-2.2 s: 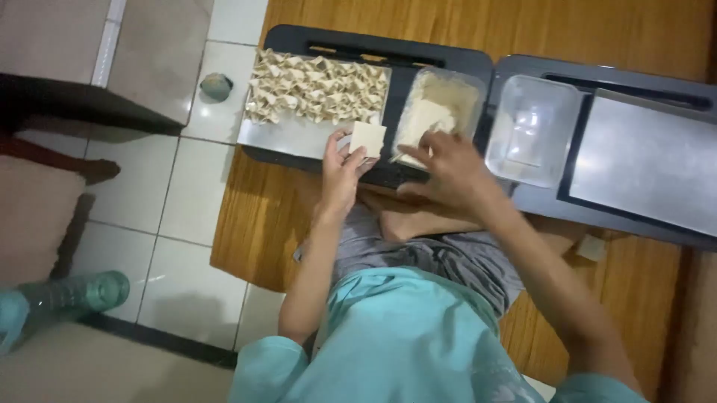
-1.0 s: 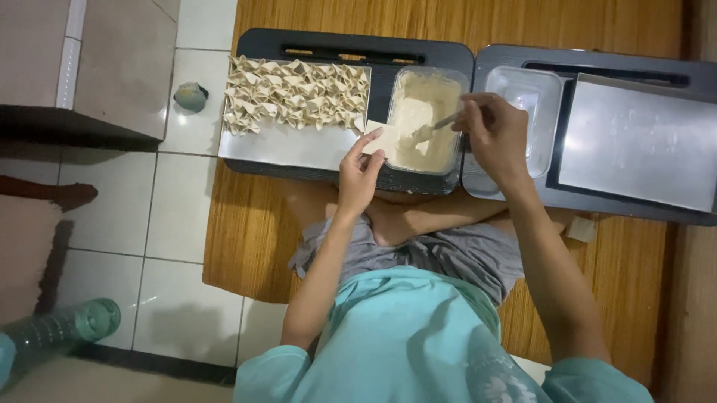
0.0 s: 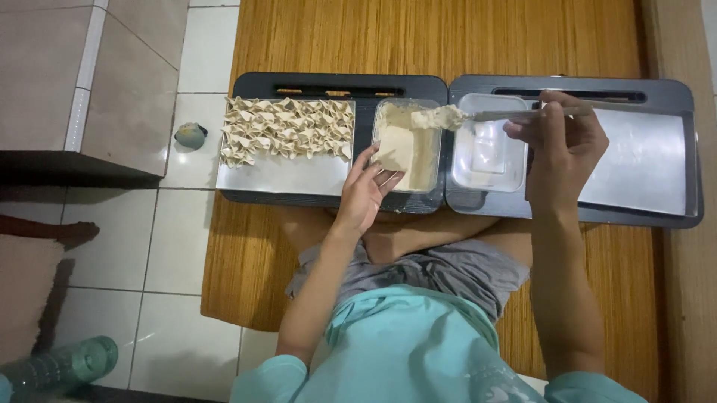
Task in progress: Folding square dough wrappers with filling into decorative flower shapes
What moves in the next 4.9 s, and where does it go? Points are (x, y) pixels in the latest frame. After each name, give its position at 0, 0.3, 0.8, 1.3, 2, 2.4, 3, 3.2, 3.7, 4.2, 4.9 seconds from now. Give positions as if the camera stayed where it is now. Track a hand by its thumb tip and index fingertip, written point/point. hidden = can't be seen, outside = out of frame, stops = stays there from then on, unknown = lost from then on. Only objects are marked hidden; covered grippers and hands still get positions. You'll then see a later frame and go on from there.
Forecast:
square dough wrapper (flower dumpling): (393, 153) (398, 149) (393, 158) (391, 159) (393, 162) (389, 169) (390, 191) (391, 196) (404, 206) (405, 211) (408, 217)
metal spoon: (506, 115) (487, 129) (472, 143) (487, 136) (512, 143) (463, 131) (415, 180) stops
left hand: (377, 164)/(379, 144) (381, 166)/(380, 144) (377, 172)/(376, 152) (376, 174)/(374, 157) (378, 174)/(377, 156) (381, 191)/(373, 160) (390, 214)/(365, 173) (395, 222)/(366, 179) (405, 225)/(382, 192) (402, 220)/(383, 198) (408, 222)/(395, 203)
right hand: (549, 103)/(540, 110) (529, 116)/(518, 115) (501, 137)/(495, 133) (521, 133)/(516, 130) (562, 138)/(553, 141) (502, 133)/(494, 134) (410, 211)/(422, 178) (404, 218)/(409, 204) (413, 213)/(419, 209) (412, 220)/(426, 196) (413, 218)/(425, 193)

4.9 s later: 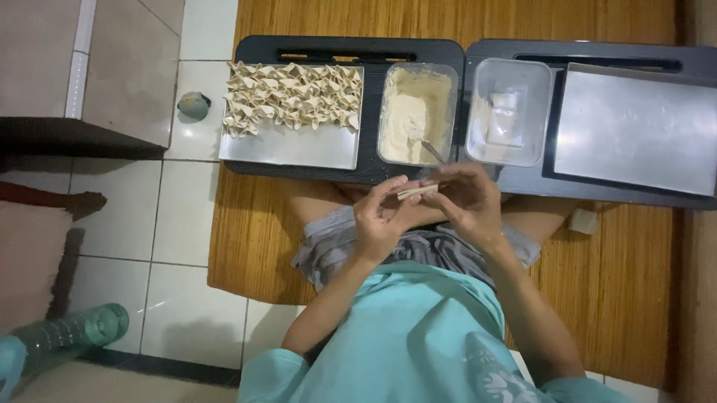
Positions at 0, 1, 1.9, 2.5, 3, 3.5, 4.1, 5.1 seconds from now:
left hand: (418, 197)/(405, 177) (415, 200)/(404, 181) (422, 204)/(417, 191) (406, 191)/(404, 178) (425, 213)/(395, 162) (425, 207)/(395, 172) (420, 196)/(394, 172) (417, 197)/(395, 174)
right hand: (424, 192)/(437, 167) (428, 194)/(439, 172) (414, 196)/(422, 180) (425, 184)/(432, 171) (435, 182)/(441, 163) (425, 196)/(432, 175) (418, 193)/(432, 166) (432, 191)/(432, 187)

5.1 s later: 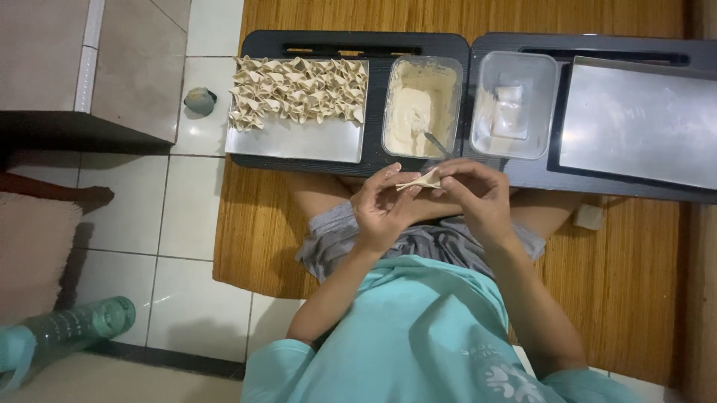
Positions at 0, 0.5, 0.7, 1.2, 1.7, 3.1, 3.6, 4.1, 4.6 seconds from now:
left hand: (421, 186)/(400, 163) (416, 184)/(393, 164) (418, 185)/(396, 163) (421, 190)/(402, 165) (430, 203)/(402, 160) (410, 183)/(402, 181) (413, 183)/(406, 180) (397, 183)/(404, 176) (417, 188)/(407, 163)
right hand: (436, 180)/(437, 177) (434, 185)/(438, 172) (433, 182)/(437, 174) (426, 190)/(432, 179) (431, 185)/(436, 171) (430, 184)/(432, 178) (423, 186)/(433, 171) (429, 187)/(437, 167) (434, 192)/(435, 168)

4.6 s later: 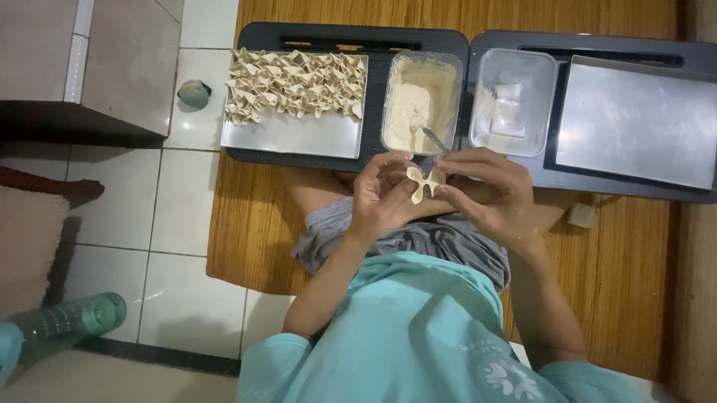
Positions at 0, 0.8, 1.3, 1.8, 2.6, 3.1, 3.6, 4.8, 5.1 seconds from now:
left hand: (417, 182)/(407, 156) (411, 179)/(403, 161) (409, 179)/(399, 165) (412, 191)/(403, 177) (406, 185)/(399, 181) (413, 186)/(402, 175) (420, 195)/(404, 179) (418, 193)/(390, 173) (421, 198)/(386, 178)
right hand: (435, 186)/(437, 161) (436, 182)/(437, 157) (433, 180)/(435, 172) (425, 200)/(431, 184) (424, 186)/(433, 170) (426, 182)/(434, 174) (430, 193)/(431, 189) stops

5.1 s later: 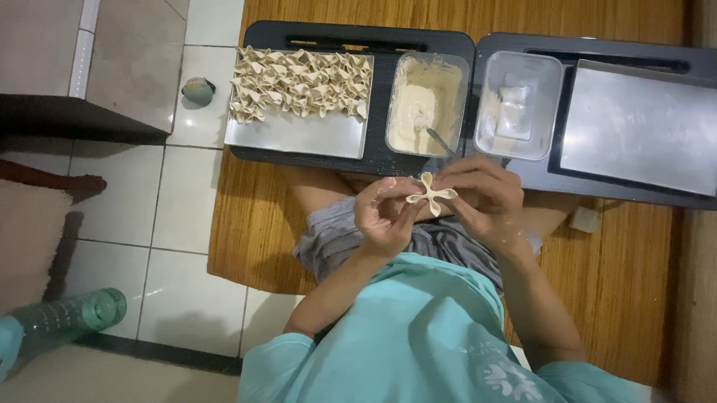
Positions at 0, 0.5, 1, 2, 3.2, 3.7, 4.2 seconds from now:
square dough wrapper (flower dumpling): (430, 195) (421, 175) (408, 186) (409, 188) (310, 160) (283, 114) (279, 115)
left hand: (427, 198)/(392, 177) (404, 189)/(384, 173) (404, 188)/(381, 166) (399, 185)/(391, 163) (311, 165)/(280, 150) (261, 144)/(250, 132) (263, 137)/(248, 124)
right hand: (432, 193)/(434, 184) (423, 177)/(427, 169) (415, 180)/(412, 179) (416, 180)/(412, 166) (314, 162)/(312, 154) (282, 120)/(278, 114) (274, 124)/(271, 113)

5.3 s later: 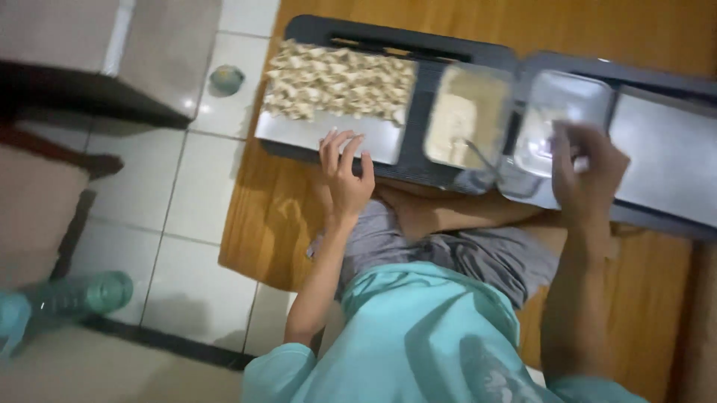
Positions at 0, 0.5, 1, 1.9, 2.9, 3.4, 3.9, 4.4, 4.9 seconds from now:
clear plastic container lid: (562, 123) (562, 123) (562, 145) (564, 147) (601, 150) (607, 150) (602, 150) (573, 152) (576, 147)
square dough wrapper: hidden hidden hidden hidden hidden hidden hidden (546, 81) (568, 120)
left hand: (363, 150)/(365, 140) (494, 173)/(504, 163) (537, 151)/(551, 138) outside (553, 139)/(549, 145) (559, 137)/(551, 147) (546, 132)/(550, 125) (537, 62)/(545, 51) (563, 104)/(566, 91)
right hand: (560, 131)/(556, 133) (527, 106)/(545, 88) (523, 112)/(533, 98) (528, 109)/(541, 94) (579, 107)/(599, 92) (580, 109)/(598, 95) (577, 107)/(592, 96) (528, 108)/(535, 97) (645, 77)/(638, 63)

